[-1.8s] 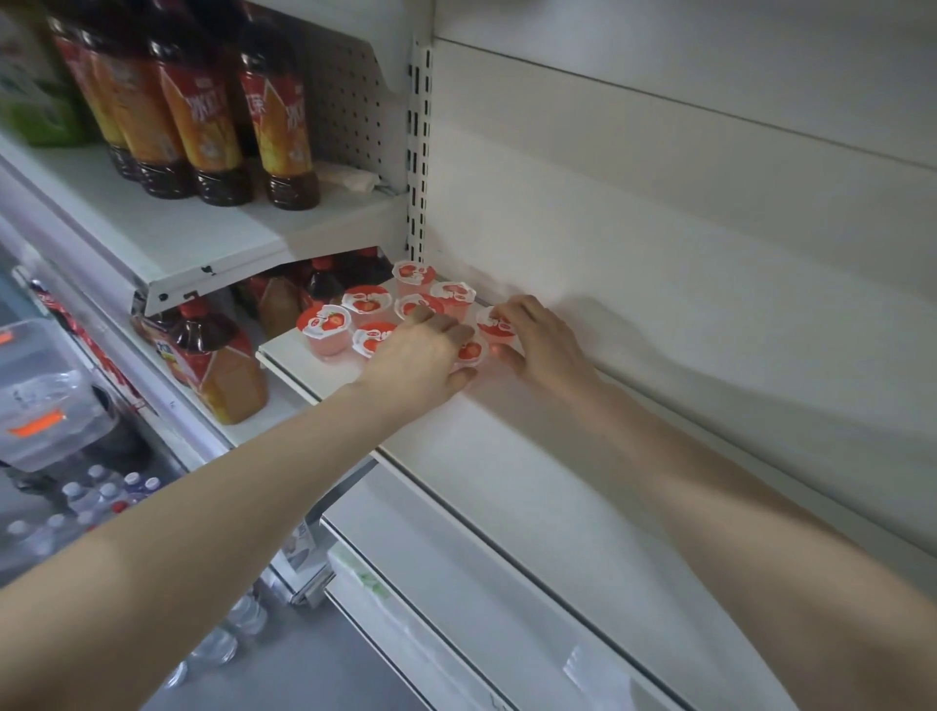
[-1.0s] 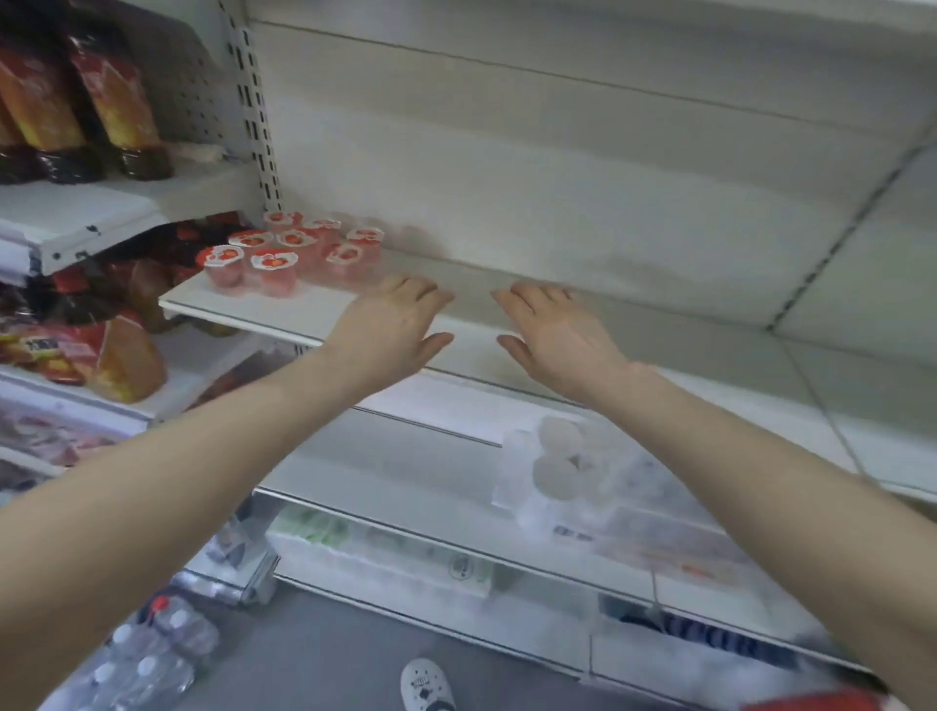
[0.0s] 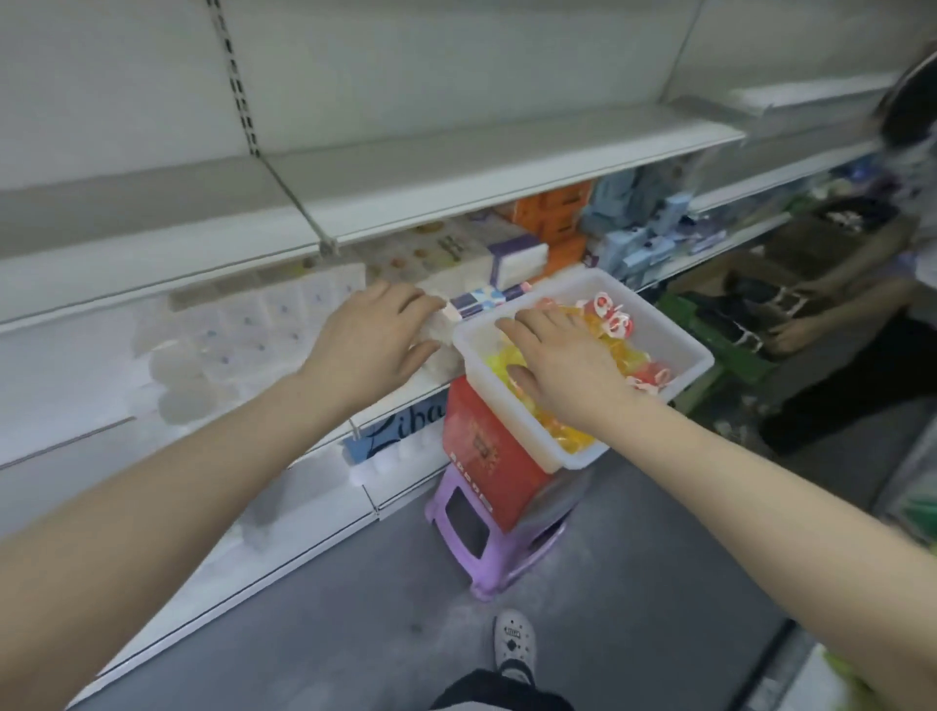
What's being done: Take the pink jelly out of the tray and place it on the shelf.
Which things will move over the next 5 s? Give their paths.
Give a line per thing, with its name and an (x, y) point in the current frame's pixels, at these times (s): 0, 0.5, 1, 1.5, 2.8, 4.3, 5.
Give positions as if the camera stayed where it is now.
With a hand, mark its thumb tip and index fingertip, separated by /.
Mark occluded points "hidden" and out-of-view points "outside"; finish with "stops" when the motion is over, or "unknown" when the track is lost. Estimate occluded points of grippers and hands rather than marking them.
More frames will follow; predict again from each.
pink jelly cup: hidden (553, 361) (529, 375) (529, 375) (194, 419) outside outside
pink jelly cup: hidden (575, 395) (570, 393) (610, 357) (306, 356) outside outside
left hand: (431, 344)/(429, 306) (556, 373)/(553, 346) (515, 399)/(517, 377) (514, 383)/(509, 362) (228, 429)/(205, 381) outside outside
right hand: (515, 371)/(509, 327) (632, 384)/(620, 356) (564, 422)/(558, 404) (590, 379)/(594, 349) (325, 371)/(324, 341) outside outside

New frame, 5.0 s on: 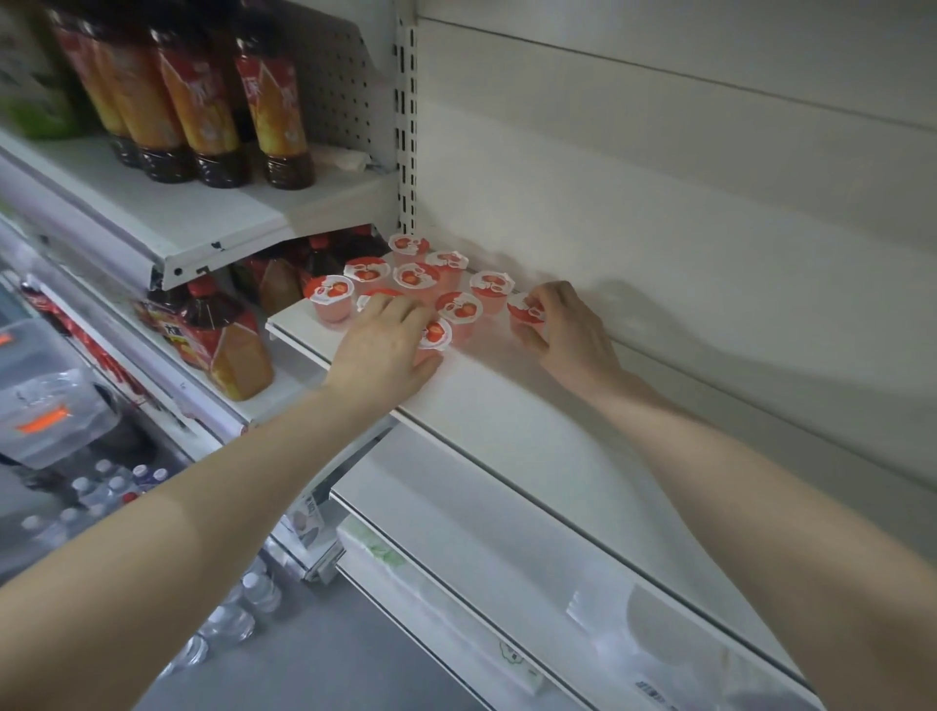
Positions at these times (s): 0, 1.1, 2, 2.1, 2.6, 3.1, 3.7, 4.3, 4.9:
pink jelly cup: outside outside outside outside outside outside outside outside (511, 692)
pink jelly cup: outside outside outside outside outside outside hidden outside (690, 659)
left hand: (433, 357)/(425, 321) outside unknown
right hand: (519, 324)/(533, 312) outside unknown

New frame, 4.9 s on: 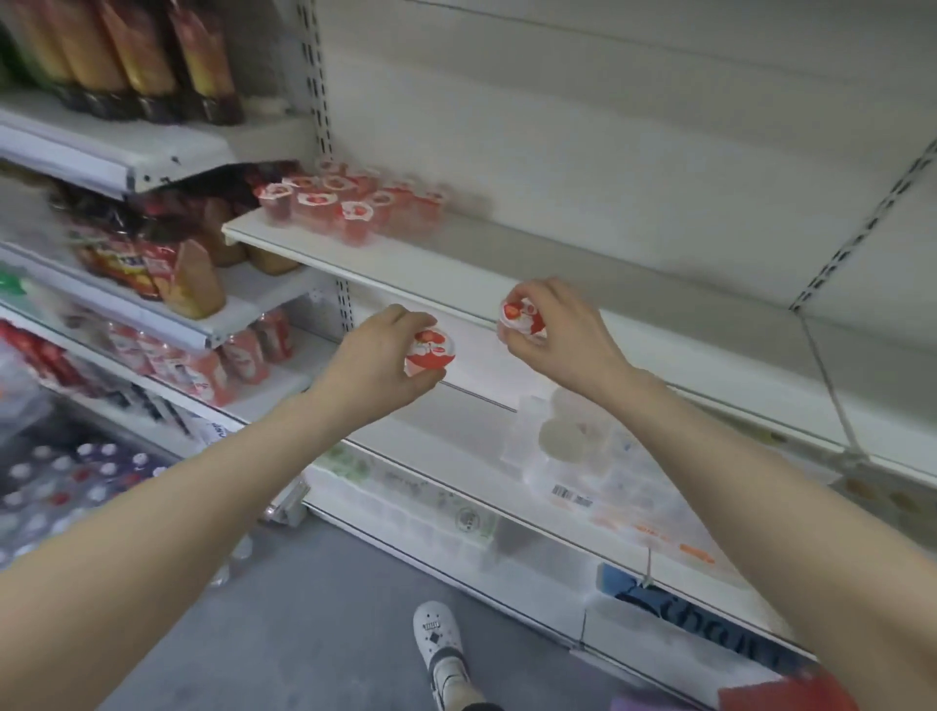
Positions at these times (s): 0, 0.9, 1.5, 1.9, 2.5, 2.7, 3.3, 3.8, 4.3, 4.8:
pink jelly cup: (427, 352) (396, 244) (408, 236) (412, 229) (400, 229) stops
pink jelly cup: (521, 317) (431, 218) stops
left hand: (440, 372)/(426, 325) (406, 248)/(394, 215) (414, 245)/(402, 218) (416, 244)/(408, 213) (568, 349)/(577, 300) (682, 417)/(699, 365) outside outside outside outside
right hand: (512, 333)/(517, 314) (428, 225)/(422, 197) (435, 228)/(428, 206) (475, 236)/(464, 209) (681, 369)/(685, 336) (799, 468)/(801, 424) outside outside outside outside

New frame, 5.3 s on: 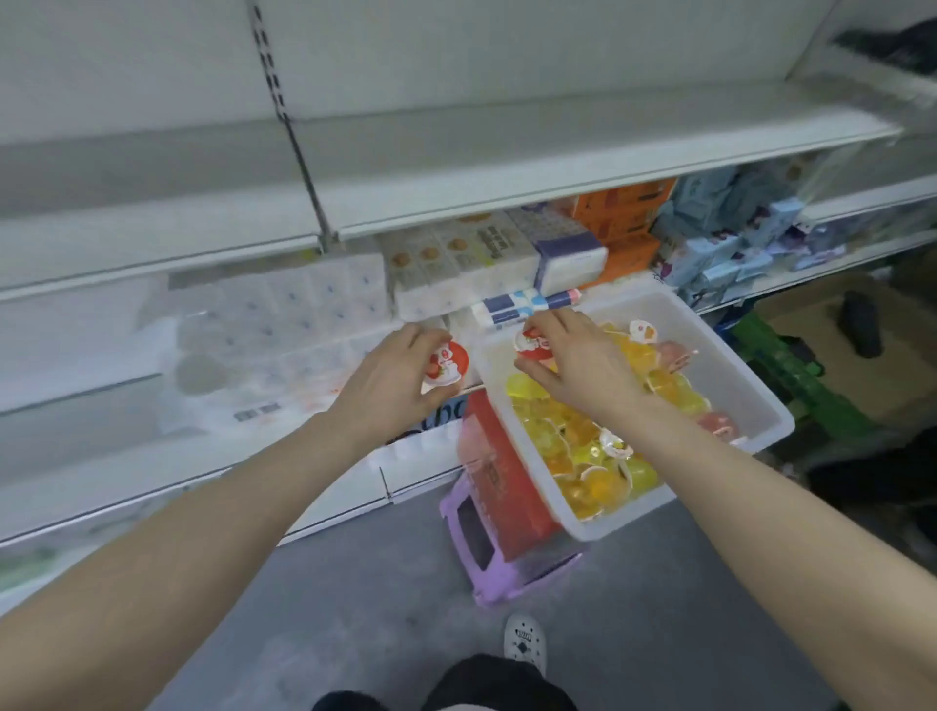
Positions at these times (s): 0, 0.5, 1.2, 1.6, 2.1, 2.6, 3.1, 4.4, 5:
pink jelly cup: (445, 365) (95, 401) outside outside outside outside outside hidden hidden
pink jelly cup: (534, 344) (238, 333) outside outside outside stops
left hand: (456, 387)/(443, 339) (99, 433)/(69, 381) outside outside outside outside outside (542, 396)/(538, 345) (694, 437)/(687, 402)
right hand: (522, 363)/(535, 333) (228, 358)/(229, 323) outside outside outside outside outside (623, 429)/(619, 378) (720, 419)/(722, 413)

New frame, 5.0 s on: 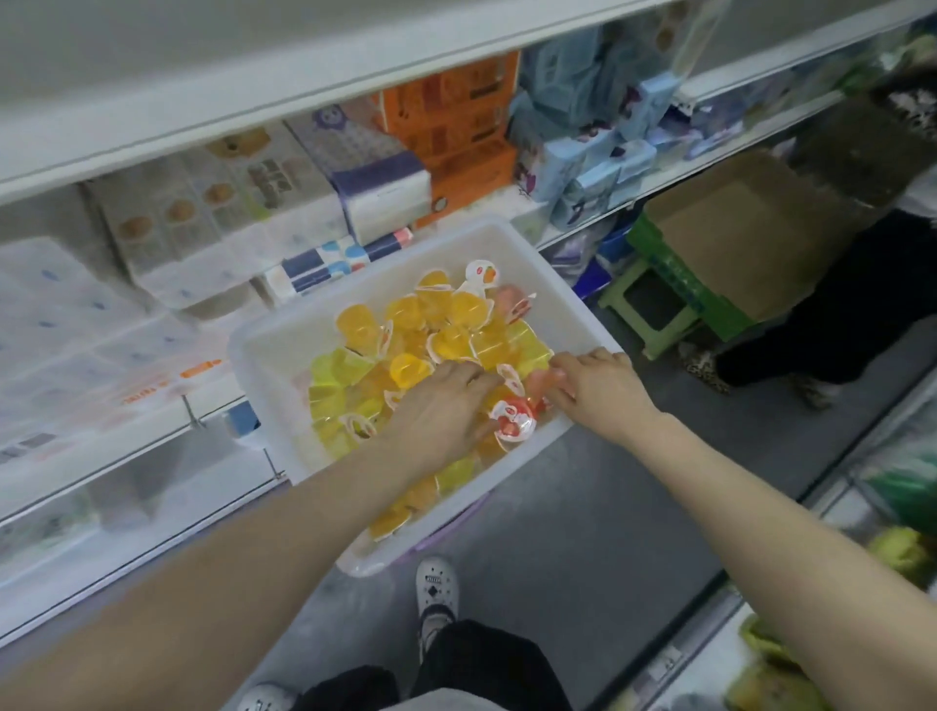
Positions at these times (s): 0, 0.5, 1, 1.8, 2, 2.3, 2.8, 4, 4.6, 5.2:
pink jelly cup: (512, 419) (519, 422) (465, 403) outside outside hidden hidden hidden hidden hidden
pink jelly cup: (545, 384) (544, 383) (528, 376) outside outside outside outside outside outside outside
left hand: (502, 421)/(500, 375) (520, 441)/(535, 398) (470, 424)/(476, 364) outside outside outside unknown
right hand: (547, 383)/(557, 370) (538, 373)/(560, 376) (520, 387)/(534, 358) outside outside outside outside outside outside outside

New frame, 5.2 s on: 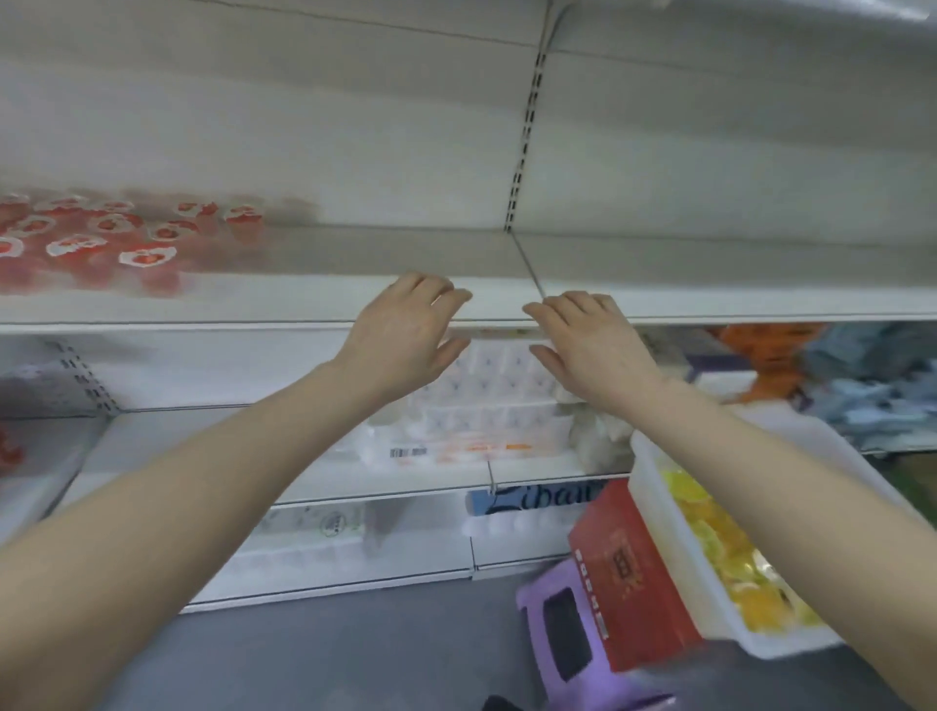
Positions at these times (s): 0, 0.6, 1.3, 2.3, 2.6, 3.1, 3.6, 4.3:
pink jelly cup: hidden hidden (832, 486) outside outside outside (845, 479) (547, 386)
pink jelly cup: (900, 585) (900, 585) (900, 585) (900, 585) (902, 590) (895, 564) (762, 486) (459, 401)
left hand: (459, 340)/(454, 299) (779, 441)/(776, 403) (793, 492)/(788, 464) (903, 576)/(935, 569) (891, 575)/(920, 571) (903, 562)/(904, 539) (766, 508)/(769, 461) (476, 427)/(460, 370)
right hand: (540, 346)/(540, 313) (862, 496)/(858, 454) (841, 499)/(853, 491) outside outside outside (824, 488)/(834, 454) (531, 402)/(535, 358)

